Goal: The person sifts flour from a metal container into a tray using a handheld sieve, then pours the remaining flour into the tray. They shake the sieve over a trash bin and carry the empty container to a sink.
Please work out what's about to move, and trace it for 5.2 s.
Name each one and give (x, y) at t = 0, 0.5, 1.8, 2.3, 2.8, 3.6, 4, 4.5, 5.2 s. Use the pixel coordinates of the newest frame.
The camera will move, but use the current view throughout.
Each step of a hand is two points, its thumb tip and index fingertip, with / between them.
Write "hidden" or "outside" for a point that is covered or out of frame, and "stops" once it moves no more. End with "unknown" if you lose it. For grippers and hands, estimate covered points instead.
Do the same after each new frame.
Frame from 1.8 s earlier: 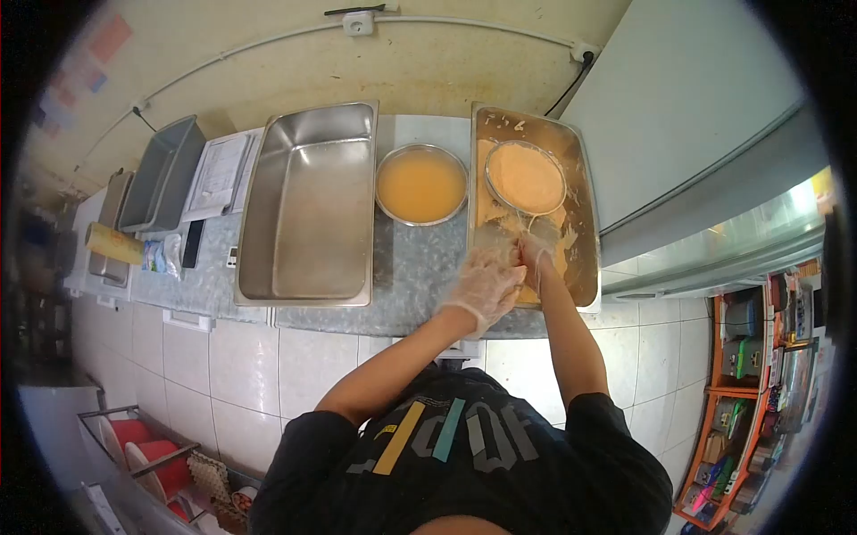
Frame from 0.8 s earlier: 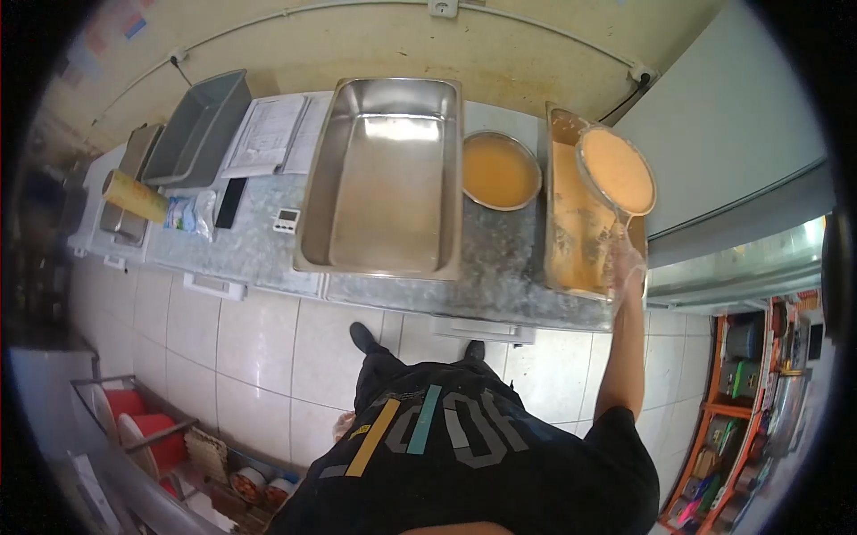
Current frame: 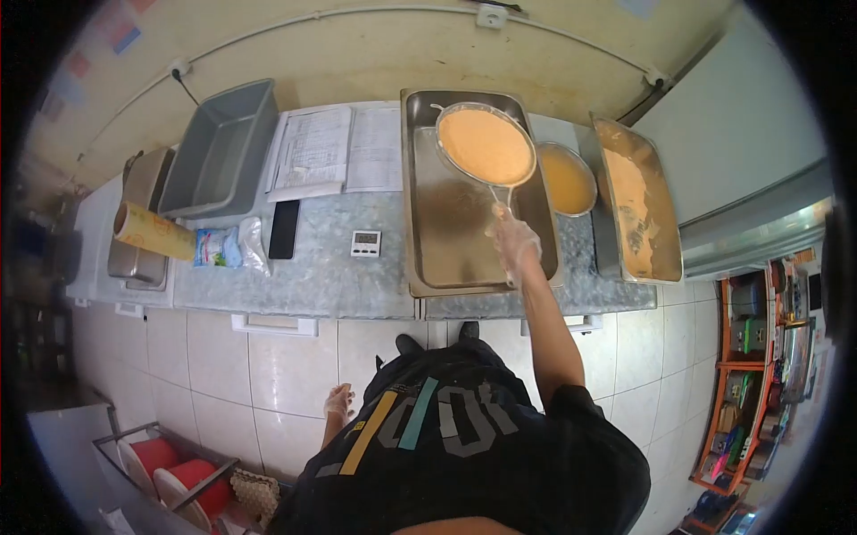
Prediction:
metal mesh sieve with handle: (486, 147) (474, 156) (484, 156) (479, 153) (481, 150) (479, 164) (475, 188) (487, 196) (473, 145)
left hand: (347, 383)/(345, 385) (346, 385)/(345, 386) (347, 366)/(346, 368) (351, 384)/(347, 383) (341, 383)/(340, 382) (349, 391)/(347, 389) (338, 384)/(337, 381) (321, 372)/(321, 372) (328, 374)/(329, 373)
right hand: (502, 205)/(494, 237) (485, 212)/(483, 231) (494, 238)/(493, 228) (496, 233)/(497, 230) (489, 225)/(492, 219) (498, 264)/(499, 253) (496, 293)/(495, 280) (498, 290)/(497, 288) (477, 207)/(482, 207)

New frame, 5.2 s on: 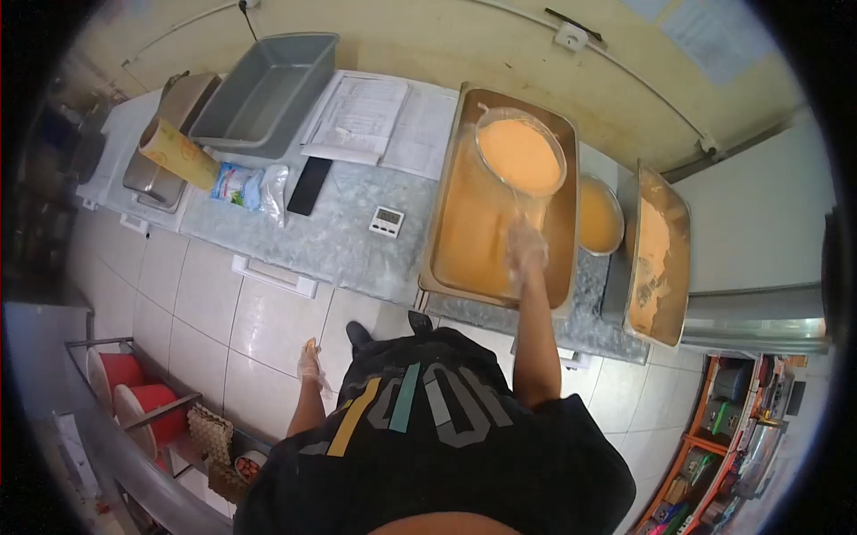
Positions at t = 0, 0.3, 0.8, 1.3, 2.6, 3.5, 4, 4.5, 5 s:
right hand: (506, 218)/(511, 219) (511, 217)/(507, 226) (513, 215)/(510, 223) (514, 227)/(512, 232) (514, 216)/(510, 229) (502, 230)/(514, 239) unknown

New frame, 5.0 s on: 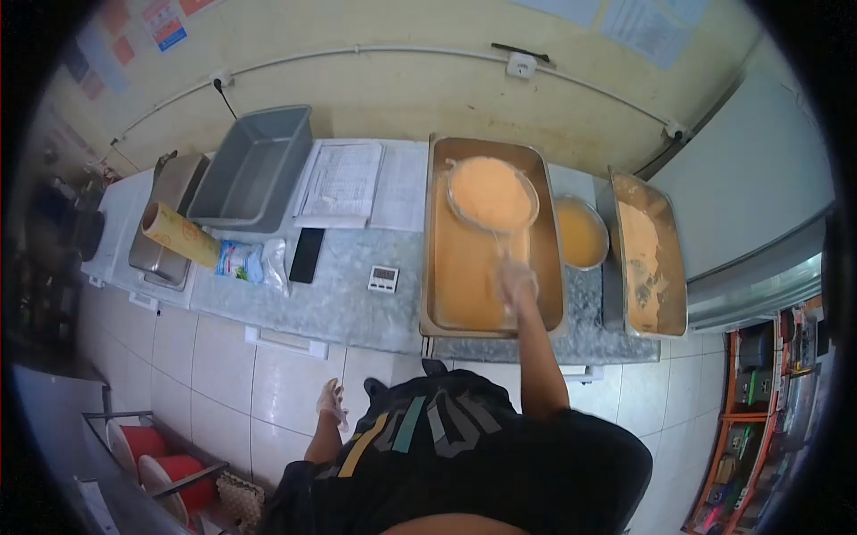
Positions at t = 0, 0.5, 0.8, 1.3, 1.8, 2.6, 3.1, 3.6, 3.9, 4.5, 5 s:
metal mesh sieve with handle: (491, 198) (498, 203) (500, 207) (498, 221) (493, 213) (493, 211) (487, 201) (485, 201) (493, 198) (492, 211) (485, 234)
left hand: (334, 375)/(336, 377) (336, 374)/(335, 375) (331, 372)/(332, 374) (337, 375)/(337, 376) (344, 378)/(343, 377) (351, 378)/(349, 376) (346, 382)/(345, 382) (342, 381)/(341, 380) (340, 376)/(338, 374) (335, 371)/(334, 372) (337, 364)/(338, 366)
right hand: (500, 257)/(502, 265) (499, 275)/(508, 276) (506, 271)/(510, 275) (501, 288)/(507, 288) (502, 284)/(504, 287) (501, 277)/(494, 283) (502, 258)/(498, 270) (498, 252)/(495, 262) (505, 250)/(498, 260) (499, 273)/(500, 272) (498, 309)/(500, 302)

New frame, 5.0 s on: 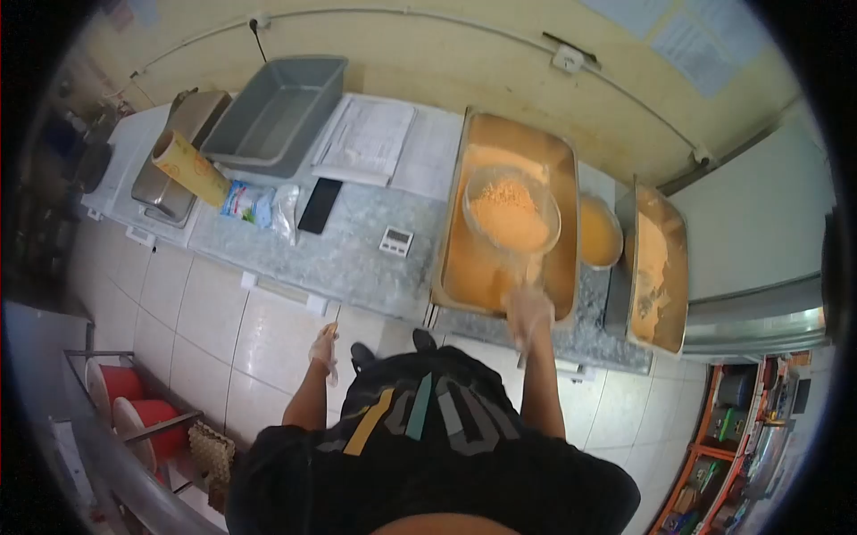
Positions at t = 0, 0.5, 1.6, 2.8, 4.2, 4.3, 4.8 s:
metal mesh sieve with handle: (512, 213) (519, 191) (517, 211) (516, 190) (522, 179) (521, 177) (509, 238)
left hand: (333, 323)/(334, 325) (332, 329)/(329, 329) (527, 216)/(521, 194) (529, 178)/(521, 171) (482, 278)/(486, 271) (482, 286)/(490, 277) (437, 330)/(445, 316)
right hand: (513, 290)/(515, 284) (515, 269)/(507, 265) (511, 298)/(515, 276) (508, 259)/(504, 254) (523, 261)/(527, 242) (516, 258)/(519, 246) (508, 338)/(509, 328)

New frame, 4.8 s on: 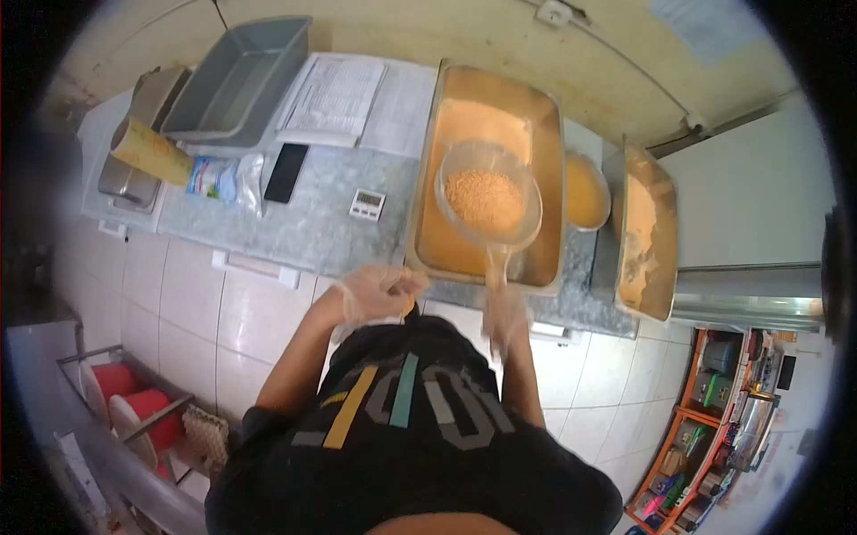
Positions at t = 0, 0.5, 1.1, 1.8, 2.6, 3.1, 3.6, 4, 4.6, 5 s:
metal mesh sieve with handle: (489, 198) (494, 192) (499, 190) (508, 198) (485, 192) (504, 194) (510, 191) (499, 170) (504, 176) (510, 181)
left hand: (410, 305)/(419, 288) (407, 297)/(420, 272) (416, 299)/(440, 269) (403, 305)/(431, 271) (483, 215)/(484, 188) (516, 190)/(519, 175) (542, 143)/(545, 131) (496, 190)/(496, 179) (533, 183)/(544, 171) (532, 153)/(539, 142)
right hand: (489, 305)/(490, 294) (479, 284)/(484, 270) (491, 268)/(489, 263) (496, 296)/(500, 289) (467, 313)/(475, 267) (478, 278)/(486, 267) (498, 253)/(500, 246) (487, 257)/(486, 262) (483, 269)/(488, 260) (488, 259)/(495, 242)

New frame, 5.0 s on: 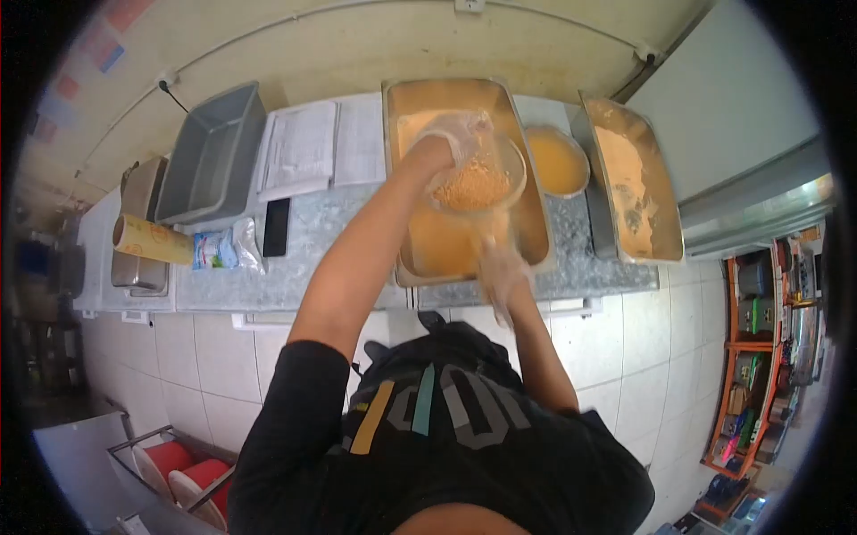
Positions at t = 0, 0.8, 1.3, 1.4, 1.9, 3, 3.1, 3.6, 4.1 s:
metal mesh sieve with handle: (473, 173) (463, 160) (465, 160) (463, 170) (475, 153) (473, 186) (464, 166) (470, 172) (444, 486)
left hand: (479, 140)/(485, 127) (476, 157)/(482, 141) (469, 166)/(473, 160) (467, 171)/(468, 165) (485, 148)/(492, 136) (376, 288)/(382, 284) (352, 335)/(359, 329) (400, 440)/(397, 433) (487, 515)/(481, 509)
right hand: (475, 253)/(478, 235) (476, 251)/(475, 246) (475, 250)/(481, 244) (471, 261)/(478, 251) (484, 228)/(484, 239) (489, 273)/(486, 252) (489, 260)/(488, 249) (511, 254)/(511, 246) (517, 488)/(523, 475)

